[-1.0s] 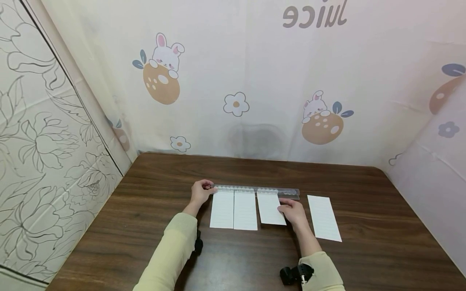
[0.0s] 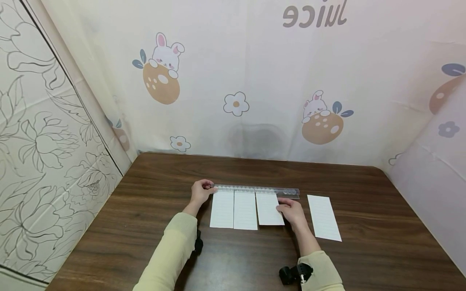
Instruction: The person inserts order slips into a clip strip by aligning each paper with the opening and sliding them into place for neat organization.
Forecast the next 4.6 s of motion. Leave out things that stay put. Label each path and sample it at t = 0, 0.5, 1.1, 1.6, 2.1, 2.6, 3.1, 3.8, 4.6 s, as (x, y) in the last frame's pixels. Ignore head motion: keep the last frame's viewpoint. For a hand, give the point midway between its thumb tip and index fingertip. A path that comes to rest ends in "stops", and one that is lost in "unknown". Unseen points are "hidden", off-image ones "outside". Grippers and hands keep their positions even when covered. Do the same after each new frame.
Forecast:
right hand: (285, 205) (289, 205) (306, 202) (324, 205) (334, 208) (338, 213) stops

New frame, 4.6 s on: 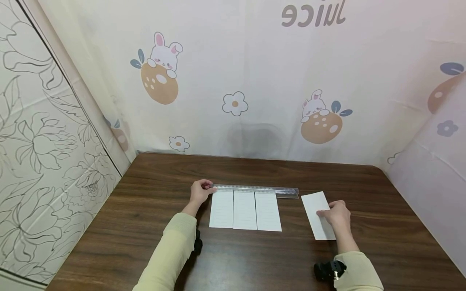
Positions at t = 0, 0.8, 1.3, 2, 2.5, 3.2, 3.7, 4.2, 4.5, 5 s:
white lined order slip: (320, 216) (316, 215) (317, 216) (311, 218) (306, 217) (298, 213) (294, 212) (293, 211) stops
right hand: (335, 212) (333, 208) (334, 209) (328, 210) (322, 209) (313, 208) (308, 207) stops

